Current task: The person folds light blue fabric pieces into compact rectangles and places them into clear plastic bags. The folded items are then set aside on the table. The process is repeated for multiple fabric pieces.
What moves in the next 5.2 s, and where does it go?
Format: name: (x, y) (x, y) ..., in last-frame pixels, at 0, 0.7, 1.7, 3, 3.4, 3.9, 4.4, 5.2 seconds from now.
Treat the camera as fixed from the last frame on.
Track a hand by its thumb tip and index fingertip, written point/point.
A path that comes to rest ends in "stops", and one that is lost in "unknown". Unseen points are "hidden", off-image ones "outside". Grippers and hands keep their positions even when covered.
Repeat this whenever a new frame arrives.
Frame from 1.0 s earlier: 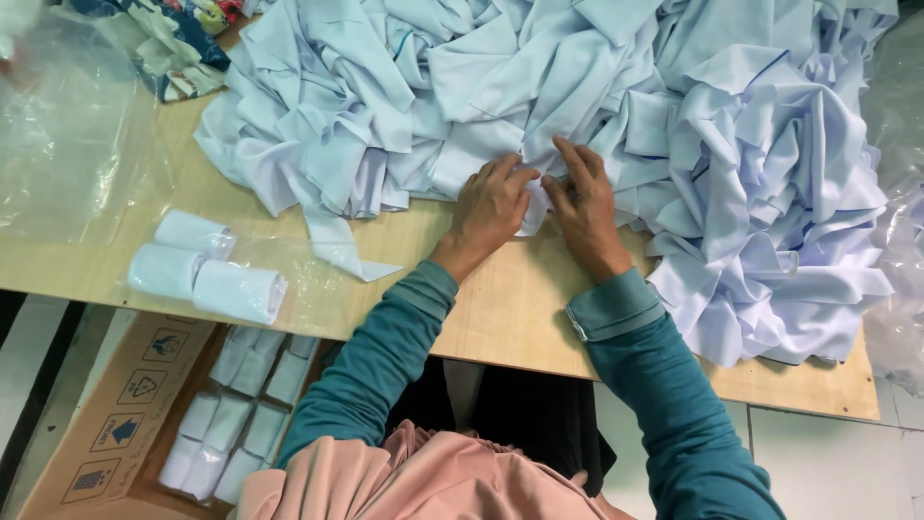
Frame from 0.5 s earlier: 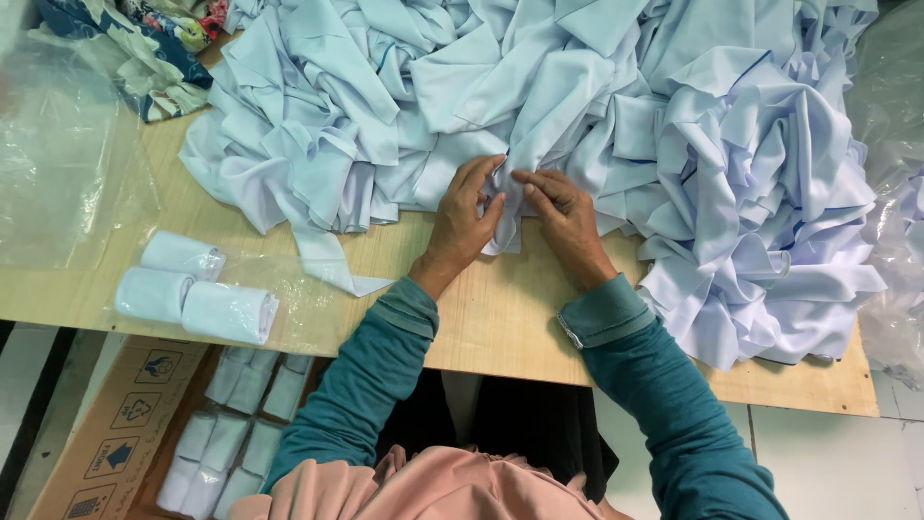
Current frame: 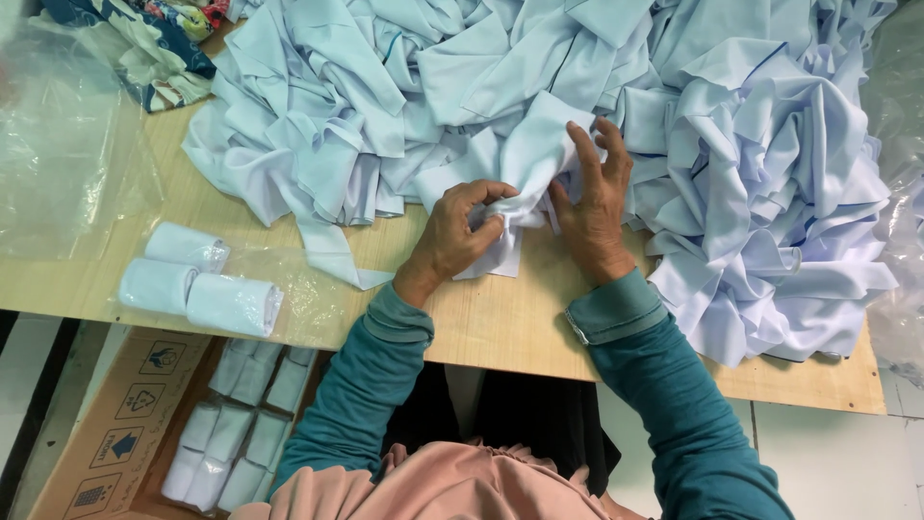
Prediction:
light blue fabric piece: (527, 176) (504, 208) (515, 239) (487, 313) (480, 314) (497, 301) (491, 307) (495, 311)
left hand: (502, 220)/(514, 195) (443, 173)/(433, 147) (463, 243)/(456, 236) (409, 246)/(402, 239) (419, 290)/(435, 294) (415, 286)/(432, 270) (401, 281)/(396, 275) (417, 279)/(418, 263)
right hand: (551, 175)/(571, 123) (561, 188)/(554, 200) (573, 192)/(574, 179) (591, 300)/(615, 312) (537, 321)/(528, 311) (599, 269)/(590, 237) (617, 327)/(629, 318) (626, 357)/(629, 341)

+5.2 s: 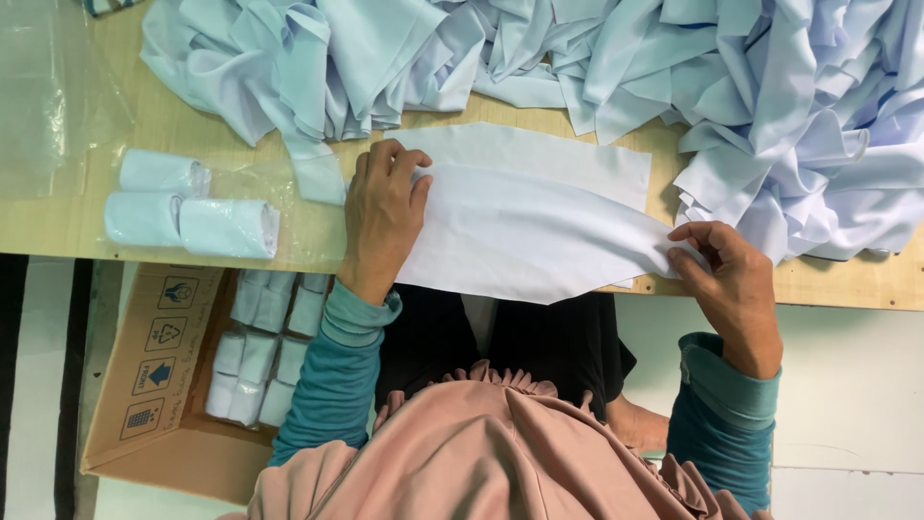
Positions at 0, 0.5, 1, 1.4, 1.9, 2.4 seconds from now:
left hand: (425, 181)/(424, 161) (483, 222)/(476, 201) (511, 247)/(507, 213) (508, 211)/(493, 165) (498, 212)/(480, 161) (518, 248)/(517, 214)
right hand: (673, 259)/(679, 240) (694, 263)/(690, 242) (637, 249)/(644, 216) (560, 218)/(584, 166) (639, 212)/(646, 175) (693, 270)/(720, 270)

